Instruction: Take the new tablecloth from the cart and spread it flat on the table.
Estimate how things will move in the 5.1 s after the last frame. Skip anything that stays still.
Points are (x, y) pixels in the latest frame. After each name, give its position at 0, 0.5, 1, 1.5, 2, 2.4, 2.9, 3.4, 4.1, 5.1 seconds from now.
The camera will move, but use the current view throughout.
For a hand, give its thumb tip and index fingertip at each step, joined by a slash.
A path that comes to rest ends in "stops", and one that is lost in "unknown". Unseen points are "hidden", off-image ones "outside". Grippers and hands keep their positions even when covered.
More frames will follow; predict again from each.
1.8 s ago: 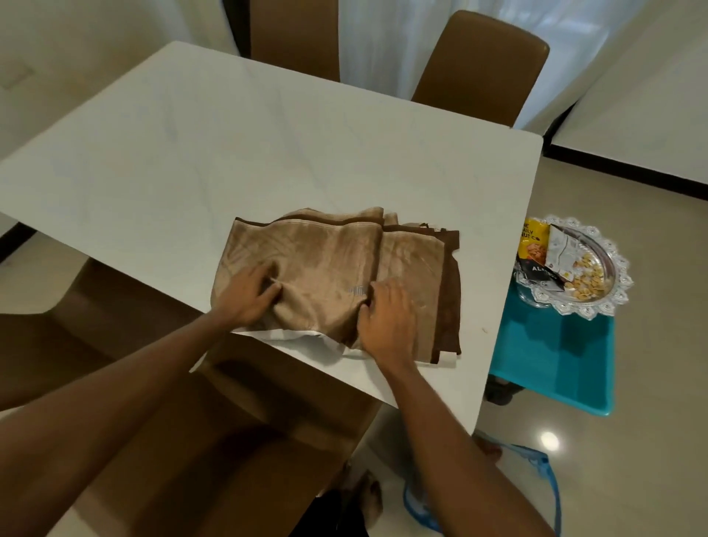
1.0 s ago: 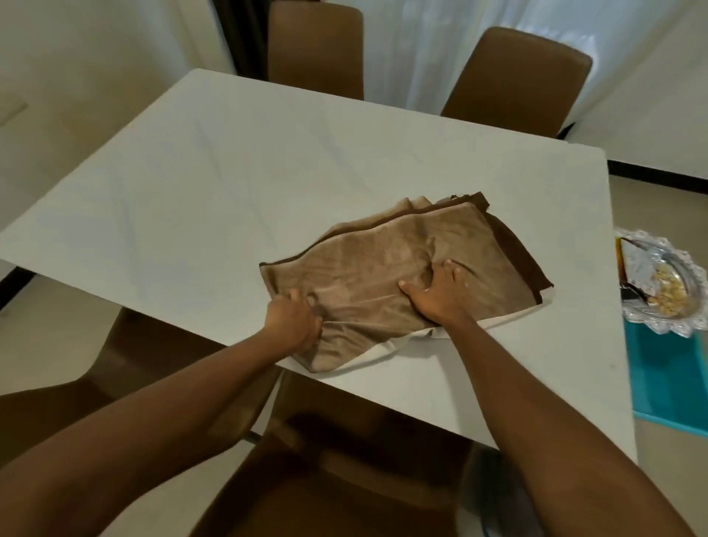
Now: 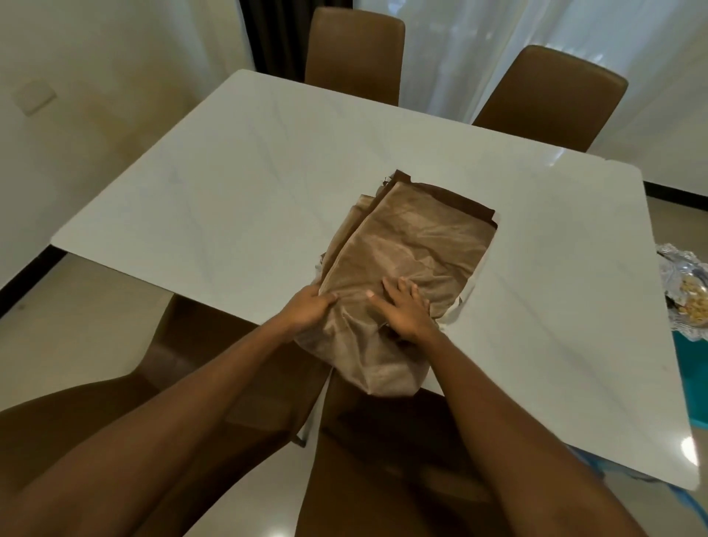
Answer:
brown and white leaf-patterned tablecloth: (395, 277) (408, 269) (456, 304) (461, 307) (473, 310) (479, 313) (488, 308) (450, 291) (425, 279) (403, 283)
left hand: (337, 289)/(335, 294) (463, 329)/(452, 333) (439, 324)/(438, 297) (464, 311)/(459, 270) (473, 298)/(473, 271) (467, 282)/(466, 268) (387, 232)/(393, 237) (291, 190)/(295, 189) (311, 271)/(312, 238) (396, 274)/(373, 251)
right hand: (368, 292)/(385, 278) (454, 284)/(453, 295) (550, 357)/(565, 340) (534, 317)/(558, 311) (506, 287)/(508, 271) (506, 288)/(508, 277) (495, 286)/(499, 270) (418, 297)/(430, 274) (376, 277)/(397, 259) (416, 287)/(422, 264)

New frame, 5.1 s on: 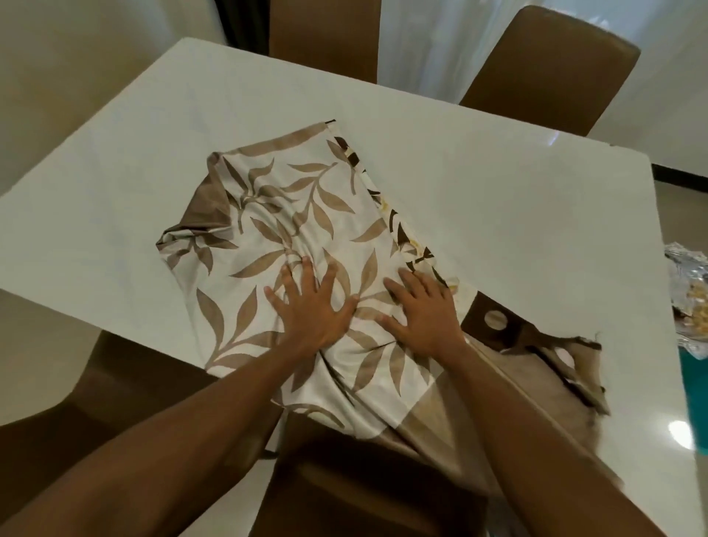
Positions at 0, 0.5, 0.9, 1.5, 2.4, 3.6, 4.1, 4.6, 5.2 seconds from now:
brown and white leaf-patterned tablecloth: (365, 304) (443, 322) (469, 310) (477, 314) (521, 345) (477, 348) (476, 343) (456, 321) (428, 317)
left hand: (355, 295)/(331, 265) (490, 268)/(488, 236) (525, 302)/(519, 292) (508, 326)/(513, 325) (444, 336)/(450, 333) (231, 320)/(206, 292) (409, 338)/(406, 304) (437, 250)/(427, 238) (336, 217)/(325, 198)
right hand: (380, 311)/(389, 280) (488, 320)/(512, 310) (535, 329)/(550, 307) (553, 374)/(554, 350) (605, 430)/(625, 396) (498, 394)/(517, 359) (476, 351)/(488, 335) (456, 261)/(465, 245) (476, 267)/(486, 259)

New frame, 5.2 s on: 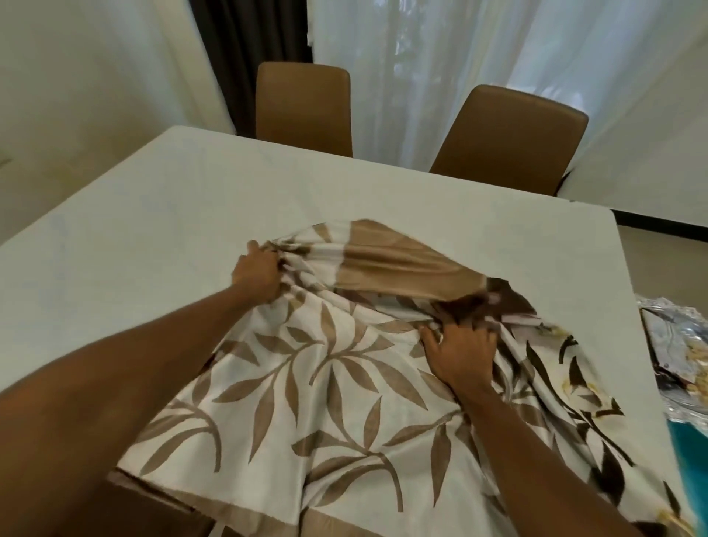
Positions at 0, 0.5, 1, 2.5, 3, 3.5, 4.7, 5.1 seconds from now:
brown and white leaf-patterned tablecloth: (376, 387) (364, 399) (410, 402) (451, 324) (455, 308) (441, 299) (461, 289) (468, 286)
left hand: (280, 280)/(271, 261) (374, 325)/(385, 276) (420, 251)/(415, 246) (426, 197)/(402, 189) unknown
right hand: (426, 330)/(439, 321) (466, 311)/(481, 300) (503, 317)/(509, 289) (565, 238)/(568, 219) (541, 244)/(549, 233) (539, 231)/(546, 220) (553, 263)/(559, 249) (578, 242)/(585, 242)

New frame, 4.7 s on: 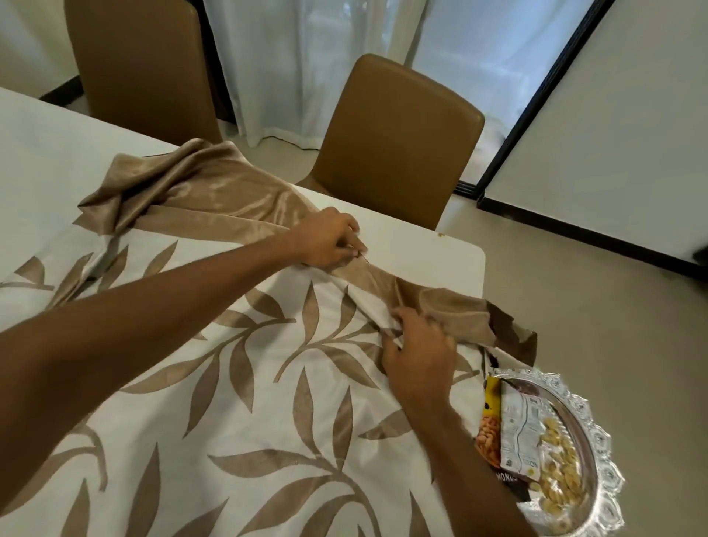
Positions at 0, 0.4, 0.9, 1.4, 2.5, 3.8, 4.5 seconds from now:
brown and white leaf-patterned tablecloth: (254, 365) (255, 368) (262, 367) (259, 356) (202, 415) outside outside
left hand: (353, 250)/(361, 249) (352, 263)/(361, 253) (347, 166)/(347, 169) (383, 230)/(372, 210) (374, 443)/(371, 414) outside outside
right hand: (385, 334)/(398, 312) (404, 318)/(419, 314) (423, 326)/(433, 337) (433, 281)/(464, 263) (436, 302)/(451, 290) outside outside

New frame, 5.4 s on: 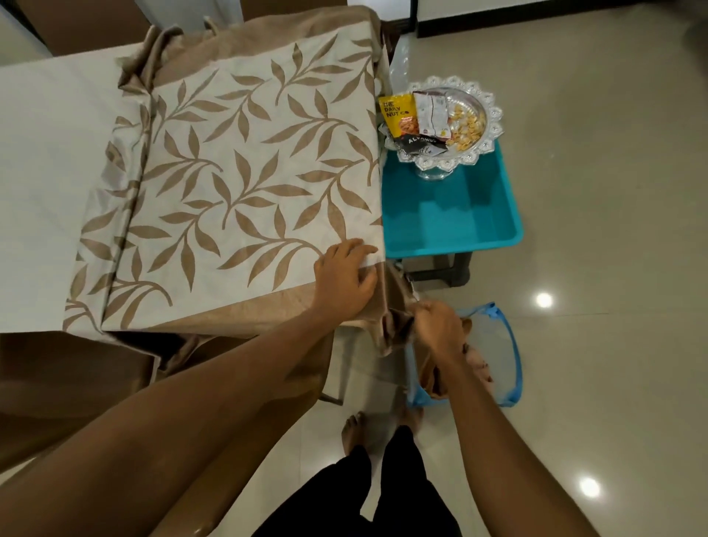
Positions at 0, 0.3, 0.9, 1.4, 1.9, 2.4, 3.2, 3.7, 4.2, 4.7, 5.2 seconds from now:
brown and white leaf-patterned tablecloth: (241, 188) (233, 189) (243, 190) (237, 192) (238, 195) (231, 196) (246, 203) (234, 191) (235, 192) (236, 191) (240, 190)
left hand: (374, 264)/(372, 248) (407, 259)/(388, 276) (359, 240)/(377, 239) (357, 263)/(349, 277) (330, 255)/(347, 260) (340, 252)/(363, 266) (318, 240)/(342, 248) (320, 258)/(330, 259) (288, 249)/(300, 249) (310, 264)/(303, 262) (283, 224)/(280, 217)
right hand: (420, 300)/(416, 316) (380, 294)/(380, 303) (421, 273)/(418, 283) (378, 282)/(382, 273) (388, 316)/(390, 327) (367, 310)/(368, 306) (445, 332)/(453, 335) (377, 280)/(392, 257) (367, 287)/(380, 263) (362, 286)/(375, 263) (350, 272)/(354, 254)

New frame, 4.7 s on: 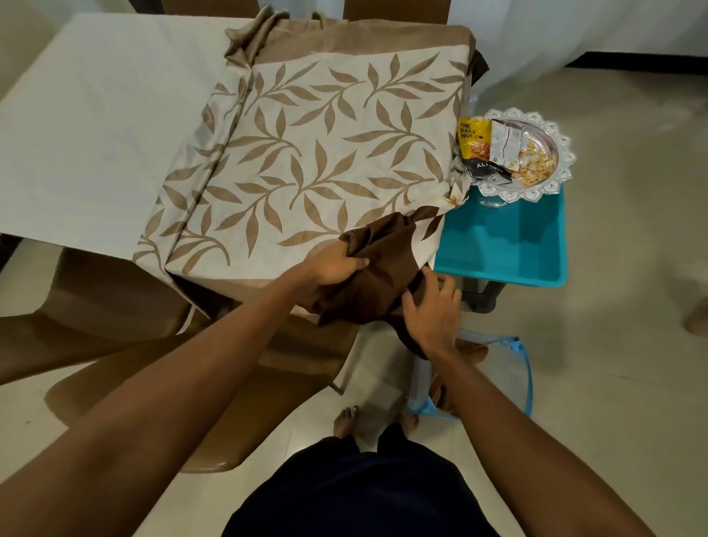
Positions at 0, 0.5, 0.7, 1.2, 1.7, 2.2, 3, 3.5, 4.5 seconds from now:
brown and white leaf-patterned tablecloth: (319, 177) (324, 178) (325, 182) (312, 168) (303, 158) (316, 146) (316, 142) (335, 115) (340, 105)
left hand: (369, 259)/(360, 255) (355, 218)/(353, 210) (302, 195)/(299, 194) (316, 217)/(305, 188) (361, 193)/(356, 165) (416, 152)/(419, 146) (443, 128)/(439, 88) (461, 96)/(454, 96) (467, 74)/(455, 74)
right hand: (407, 291)/(424, 272) (400, 275)/(407, 260) (401, 276)/(408, 262) (401, 229)/(407, 220) (406, 202)/(408, 194) (430, 190)/(429, 178) (441, 155)/(443, 146) (464, 129)/(470, 117) (470, 33)/(478, 27)

